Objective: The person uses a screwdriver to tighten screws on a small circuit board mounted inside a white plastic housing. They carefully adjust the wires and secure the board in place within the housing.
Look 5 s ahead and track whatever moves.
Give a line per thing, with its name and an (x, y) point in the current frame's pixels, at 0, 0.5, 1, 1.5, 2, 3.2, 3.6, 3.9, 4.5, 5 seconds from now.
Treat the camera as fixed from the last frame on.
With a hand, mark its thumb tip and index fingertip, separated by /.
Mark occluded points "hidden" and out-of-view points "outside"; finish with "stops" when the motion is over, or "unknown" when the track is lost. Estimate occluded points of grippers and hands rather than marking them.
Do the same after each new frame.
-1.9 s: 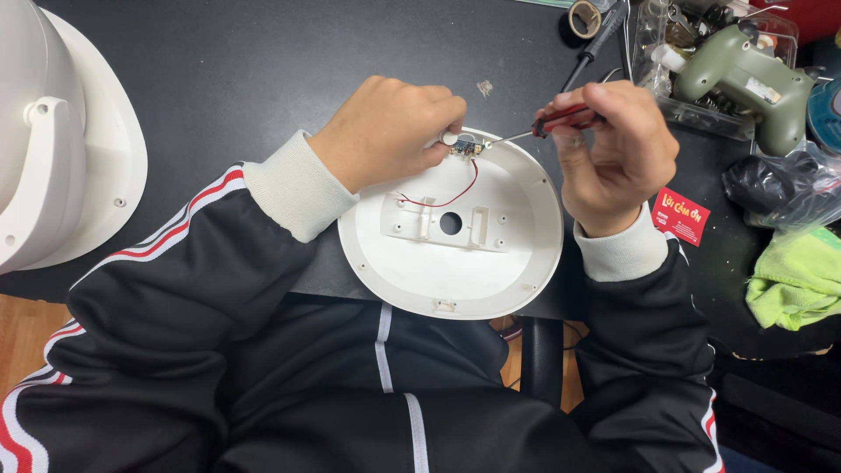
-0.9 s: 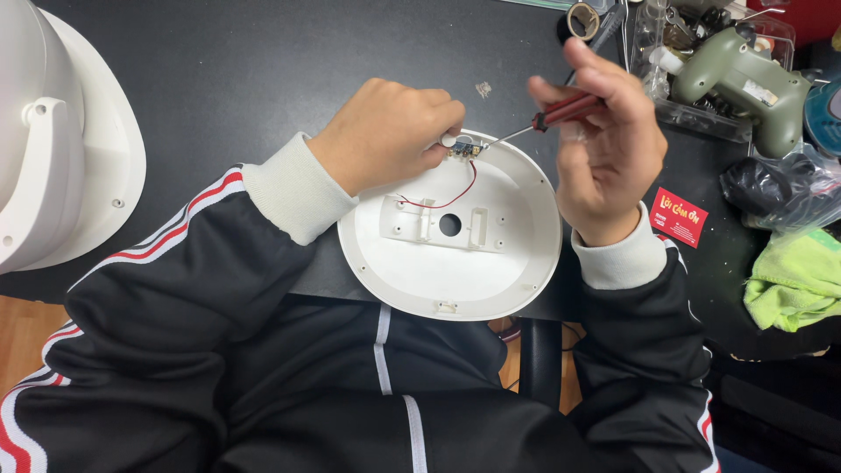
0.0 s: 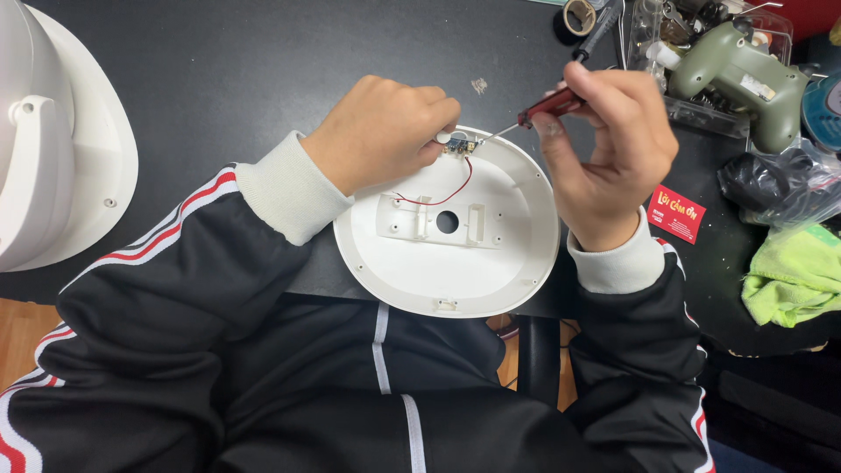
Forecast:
red-handled screwdriver: (534, 114) (532, 114) (541, 113) (531, 119) (532, 127) (539, 121) (531, 121) (533, 124) (540, 140) (518, 158)
right hand: (546, 103)/(574, 72) (545, 117)/(570, 86) (567, 121)/(584, 77) (539, 120)/(584, 82) (533, 128)/(563, 106) (562, 124)/(575, 92) (535, 121)/(565, 100) (558, 128)/(572, 87) (528, 140)/(519, 126) (496, 144)/(492, 144)

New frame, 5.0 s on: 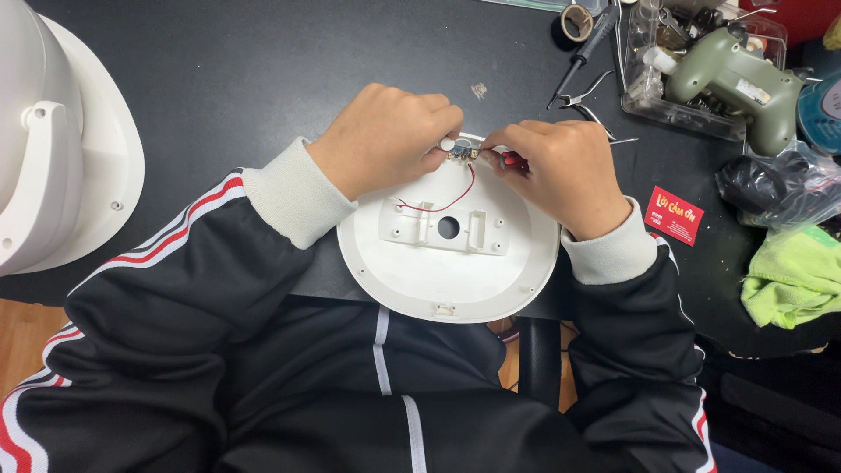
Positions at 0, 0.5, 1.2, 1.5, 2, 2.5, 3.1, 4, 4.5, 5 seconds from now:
red-handled screwdriver: (518, 162) (518, 159) (515, 159) (517, 159) (538, 112) (532, 114) (533, 114) (571, 115) (546, 130) (540, 133)
small white round knob: (447, 145) (447, 145) (446, 145) (447, 146) (449, 145) (448, 146) (448, 145) (444, 123) (455, 129) (457, 131)
left hand: (431, 142)/(439, 137) (434, 143)/(439, 138) (432, 143)/(438, 137) (431, 144)/(439, 138) (437, 145)/(442, 137) (438, 144)/(440, 137) (436, 144)/(441, 136) (446, 129)/(441, 128) (463, 140)/(457, 142) (466, 141)/(459, 144)
right hand: (496, 148)/(493, 147) (517, 143)/(489, 148) (515, 146)/(485, 151) (523, 149)/(495, 152) (536, 115)/(532, 104) (522, 111)/(522, 100) (517, 107)/(521, 106) (570, 118)/(548, 104) (547, 144)/(604, 101) (538, 145)/(597, 100)

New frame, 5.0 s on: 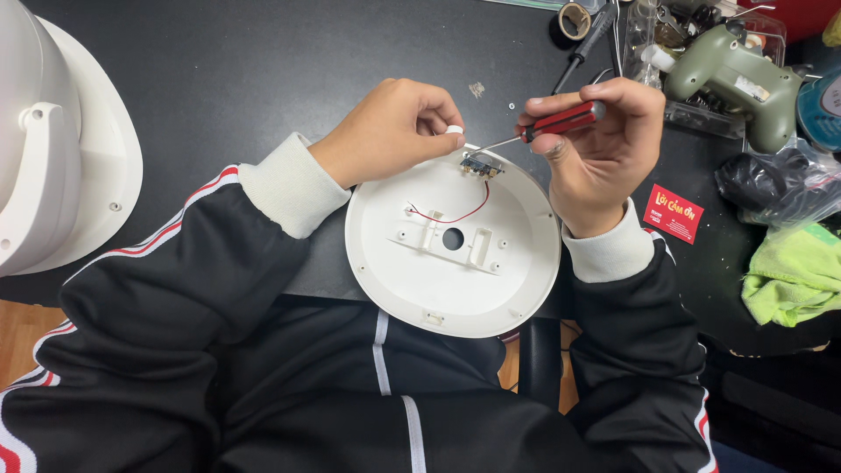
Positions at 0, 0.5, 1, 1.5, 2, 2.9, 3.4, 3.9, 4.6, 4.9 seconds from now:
red-handled screwdriver: (536, 131) (522, 141) (527, 139) (525, 139) (532, 141) (529, 145) (524, 157) (516, 151) (515, 149) (522, 144)
small white round knob: (455, 130) (456, 136) (456, 152) stops
left hand: (464, 140)/(457, 143) (466, 147)/(461, 147) (452, 163)/(463, 153) stops
right hand: (534, 143)/(593, 98) (515, 154)/(571, 113) (524, 150)/(572, 106) (527, 143)/(558, 100) (546, 145)/(560, 111) (550, 143)/(552, 114) (517, 168)/(548, 129) (517, 152)/(555, 106) (516, 148)/(548, 118) (548, 145)/(569, 101)

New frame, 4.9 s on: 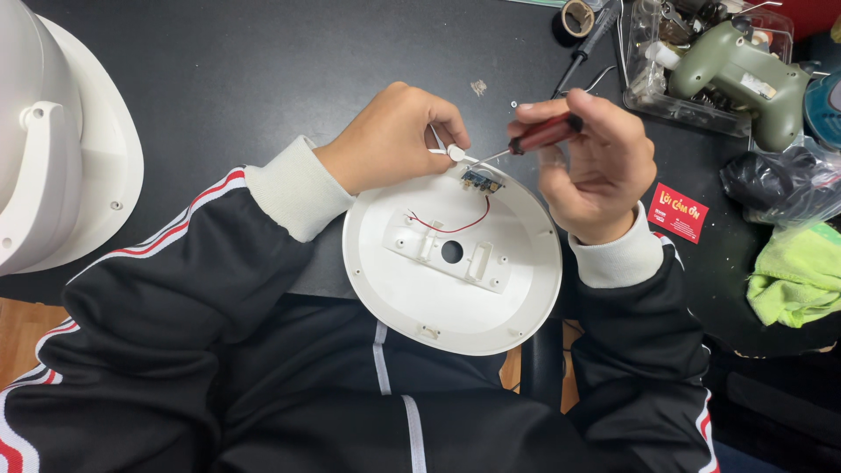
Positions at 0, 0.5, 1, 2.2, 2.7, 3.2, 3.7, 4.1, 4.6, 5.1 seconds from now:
red-handled screwdriver: (524, 142) (521, 142) (526, 137) (521, 140) (523, 142) (529, 137) (526, 136) (529, 138) (530, 136) (549, 157)
right hand: (550, 142)/(571, 98) (533, 135)/(557, 102) (557, 136)/(562, 100) (531, 133)/(557, 106) (520, 141)/(560, 118) (547, 138)/(569, 101) (536, 133)/(570, 95) (543, 140)/(566, 106) (543, 132)/(564, 99) (578, 156)/(595, 147)

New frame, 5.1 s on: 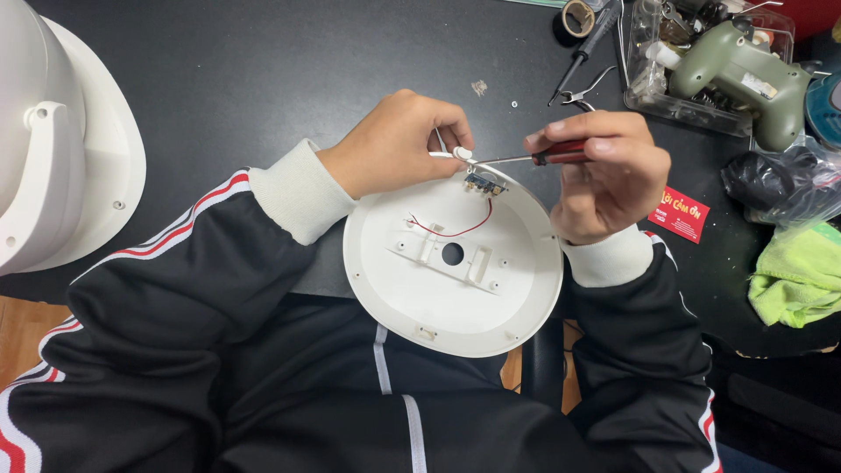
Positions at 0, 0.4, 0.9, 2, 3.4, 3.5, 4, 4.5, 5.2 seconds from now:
red-handled screwdriver: (549, 156) (554, 144) (551, 155) (550, 153) (544, 156) (544, 156) (540, 153) (531, 151) (531, 149)
small white round knob: (463, 154) (462, 153) (461, 152) (459, 148) (457, 146) (457, 146) (457, 141) (460, 143) (510, 128)
left hand: (463, 165)/(463, 159) (462, 165)/(464, 158) (460, 162)/(463, 154) (456, 158)/(461, 152) (457, 159)/(464, 154) (457, 159)/(464, 153) (459, 155)/(460, 151) (457, 154)/(457, 147) (480, 146)/(465, 151)
right hand: (578, 155)/(595, 146) (585, 149)/(598, 139) (468, 172)/(485, 160) (495, 161)/(472, 165) (490, 156)/(470, 163) (488, 155)/(470, 162) (492, 148)/(471, 158) (483, 142)/(478, 136) (488, 133)/(478, 129)

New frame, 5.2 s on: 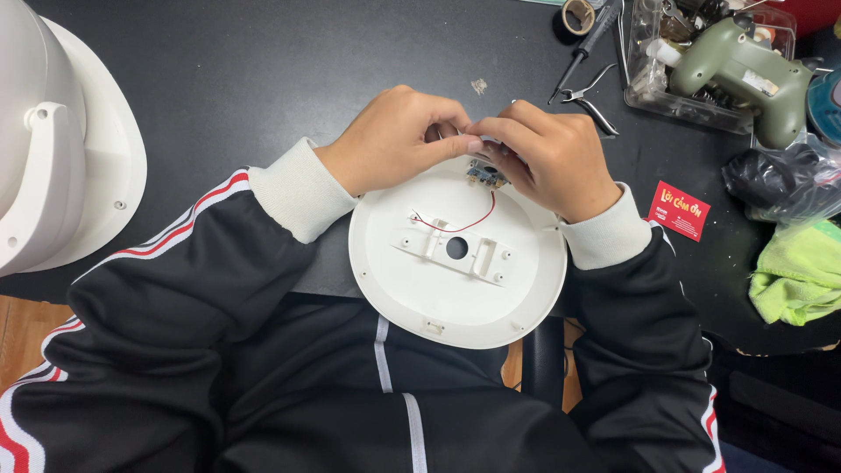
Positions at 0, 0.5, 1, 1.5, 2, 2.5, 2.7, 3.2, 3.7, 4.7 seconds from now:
red-handled screwdriver: (532, 147) (603, 129) (596, 98) (557, 128) (542, 129) (547, 112) (549, 109) (551, 111) (578, 101) (561, 103)
small white round knob: (510, 126) (540, 117) (536, 131) stops
left hand: (481, 145)/(466, 150) (455, 156)/(469, 164) (450, 159)/(460, 168) (451, 157)/(454, 163) (454, 158)/(458, 157) (452, 159)/(456, 158) (453, 160)/(456, 157) (454, 159)/(459, 156) (456, 156)/(457, 160) (434, 79)/(431, 76)
right hand: (488, 131)/(479, 128) (546, 120)/(559, 115) (596, 100)/(573, 78) (580, 124)/(628, 83) (551, 137)/(596, 92) (566, 92)/(598, 63) (571, 88)/(598, 60) (577, 95)/(606, 67) (615, 86)/(648, 53) (545, 95)/(543, 89)

